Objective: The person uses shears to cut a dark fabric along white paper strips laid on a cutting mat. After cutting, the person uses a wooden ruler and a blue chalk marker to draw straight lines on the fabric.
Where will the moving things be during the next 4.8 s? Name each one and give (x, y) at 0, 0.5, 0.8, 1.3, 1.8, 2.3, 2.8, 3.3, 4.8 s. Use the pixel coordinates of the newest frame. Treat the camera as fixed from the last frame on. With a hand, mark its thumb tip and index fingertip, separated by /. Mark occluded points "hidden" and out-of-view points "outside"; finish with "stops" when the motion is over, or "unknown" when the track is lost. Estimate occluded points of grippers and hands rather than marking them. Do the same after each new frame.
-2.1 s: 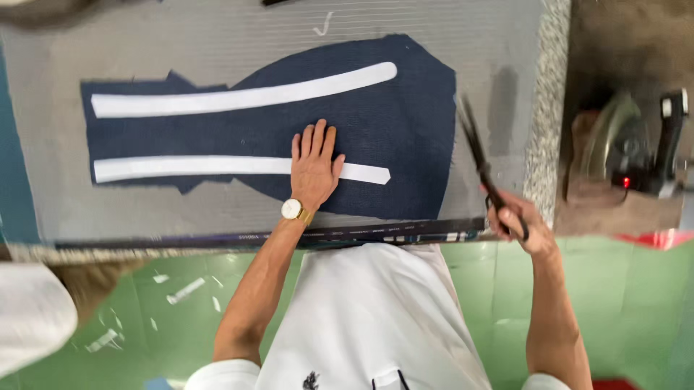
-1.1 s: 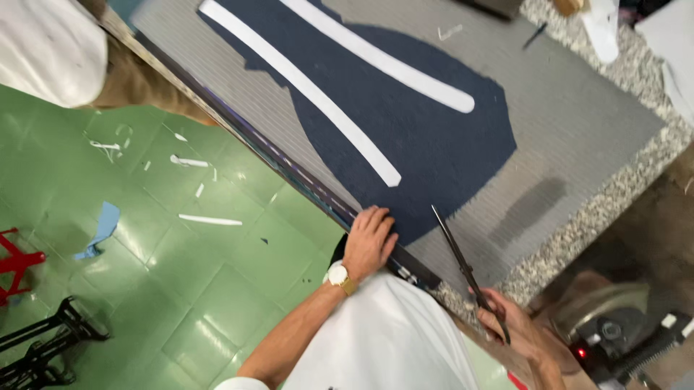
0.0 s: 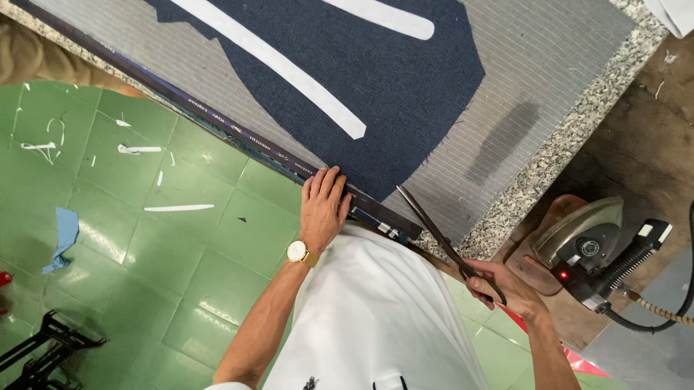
black tailor's shears: (446, 243) (435, 241) (418, 225) (415, 222) (413, 219) (401, 205) (398, 201) (391, 192) (375, 166)
left hand: (348, 194)/(345, 177) (354, 197)/(350, 179) (365, 202)/(364, 184) stops
right hand: (464, 280)/(457, 282) (459, 278)/(451, 258) (438, 266)/(433, 242) (424, 259)/(424, 236) (426, 256)/(426, 235) (406, 238)/(408, 222) (407, 236)/(409, 224) (400, 221)/(403, 215) (384, 196)/(389, 189)

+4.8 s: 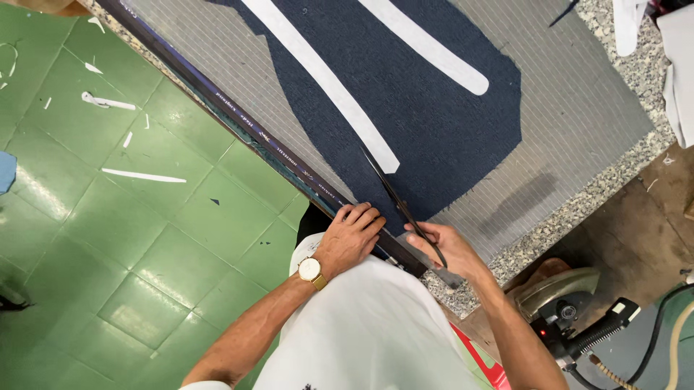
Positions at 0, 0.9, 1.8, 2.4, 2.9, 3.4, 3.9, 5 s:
black tailor's shears: (401, 205) (388, 186) (377, 166) (372, 156) (361, 142) (357, 135) (345, 119) (329, 97)
left hand: (380, 235)/(384, 221) (366, 212)/(364, 181) (351, 201)/(351, 166) (338, 174)/(337, 149) stops
right hand: (408, 239)/(408, 229) (395, 218)/(396, 210) (384, 200)/(385, 193) (378, 191)/(380, 183) (366, 175)/(369, 170) (365, 168)/(368, 163) (350, 148)/(356, 148) (336, 127)/(342, 131)

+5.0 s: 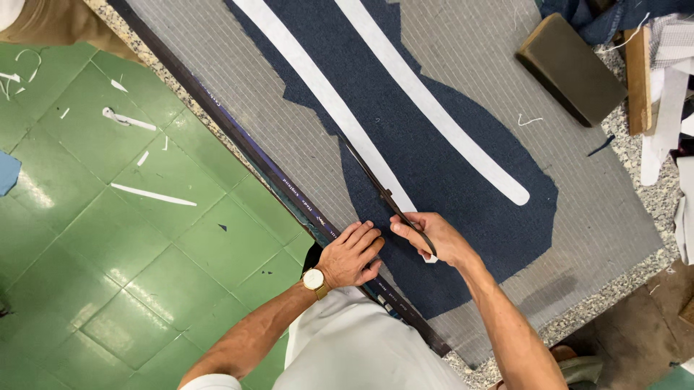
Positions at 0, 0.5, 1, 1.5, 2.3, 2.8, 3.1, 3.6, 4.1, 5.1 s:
black tailor's shears: (386, 195) (378, 181) (378, 182) (378, 184) (377, 179) (365, 166) (367, 167) (354, 150) (352, 146) (329, 118)
left hand: (383, 262)/(385, 240) (382, 260)/(385, 239) (332, 164)/(330, 154) (328, 126)/(330, 132) (326, 126)/(329, 134) (325, 127)/(329, 134) (326, 128)/(330, 134) (326, 130)/(329, 136) stops
right hand: (393, 227)/(393, 225) (386, 212)/(385, 212) (384, 215)/(386, 215) (384, 216)/(386, 216) (383, 213)/(387, 209) (369, 198)/(374, 194) (373, 201)/(378, 196) (360, 181)/(366, 180) (356, 177)/(362, 179) (334, 146)/(341, 151)

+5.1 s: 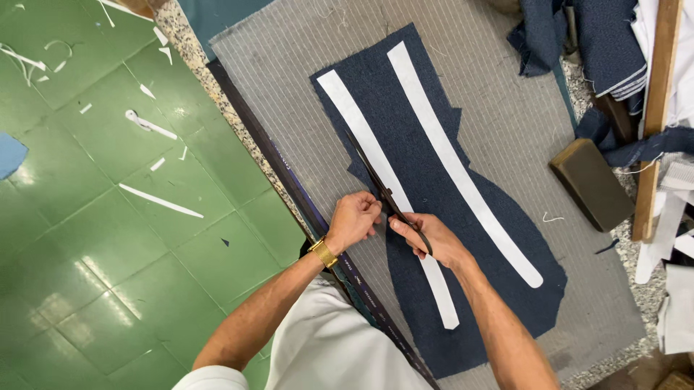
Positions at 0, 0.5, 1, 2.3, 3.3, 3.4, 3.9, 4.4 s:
black tailor's shears: (386, 194) (381, 184) (373, 167) (353, 141) (502, 320) (494, 333) (457, 385) outside
long dark blue fabric offcut: (401, 271) (401, 271) (400, 269) (400, 267) (360, 245) (373, 240) (435, 180) (511, 106)
left hand: (379, 207)/(380, 211) (380, 207)/(380, 211) (377, 210)/(380, 212) (379, 209)/(381, 211) (360, 203)/(358, 203) (430, 212)/(424, 211) (681, 78)/(678, 70) (449, 313)/(456, 306)
right hand: (390, 223)/(390, 223) (387, 213)/(385, 216) (379, 194)/(378, 201) (357, 172)/(359, 174) (488, 356)/(484, 340) (482, 370)/(479, 351) outside outside

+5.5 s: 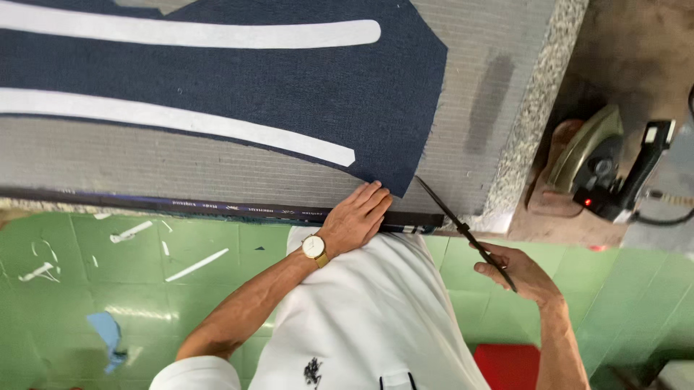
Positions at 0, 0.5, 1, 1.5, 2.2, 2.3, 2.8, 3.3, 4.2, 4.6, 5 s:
black tailor's shears: (463, 229) (475, 206) (462, 195) (478, 215) (364, 242) (359, 237) (350, 223) (347, 224) (360, 223) (403, 219) (421, 181)
left hand: (386, 216)/(394, 196) (392, 214)/(394, 193) (398, 211)/(398, 192) (376, 209)/(380, 189) (328, 175)/(336, 159) (327, 175)/(336, 159) (326, 177)/(335, 160) (326, 176)/(335, 161) (327, 174)/(334, 159) (345, 194)/(348, 172) (360, 194)/(360, 168)
right hand: (474, 268)/(477, 247) (499, 243)/(489, 221) (488, 228)/(479, 207) (495, 254)/(484, 237) (358, 278)/(356, 265) (348, 272)/(348, 260) (335, 251)/(336, 242) (330, 250)/(332, 244) (352, 250)/(347, 246) (414, 248)/(406, 252) (439, 213)/(436, 199)

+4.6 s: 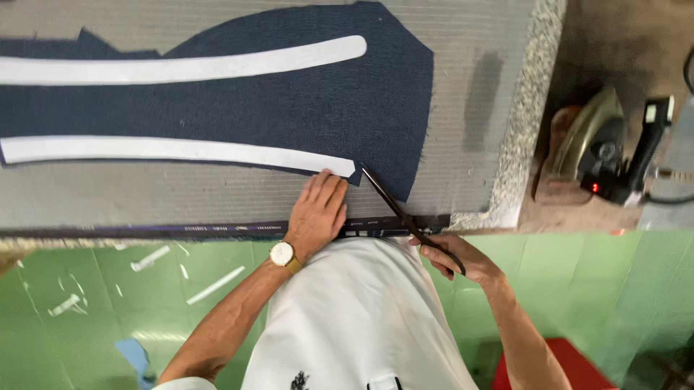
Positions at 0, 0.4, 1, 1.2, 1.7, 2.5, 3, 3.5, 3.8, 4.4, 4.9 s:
black tailor's shears: (408, 221) (421, 181) (417, 170) (417, 169) (414, 168) (416, 167) (416, 166) (404, 162) (399, 160) (383, 155) (380, 153)
left hand: (346, 204)/(346, 181) (362, 201)/(358, 176) (360, 198)/(357, 175) stops
right hand: (421, 248)/(415, 254) (442, 210)/(438, 197) (441, 201)/(438, 187) (439, 197)/(437, 184) (436, 195)/(432, 181) (438, 192)/(435, 181) (445, 196)/(439, 184) (420, 188)/(420, 176) (419, 187)/(419, 173) (401, 181)/(399, 167) (400, 177)/(398, 165)

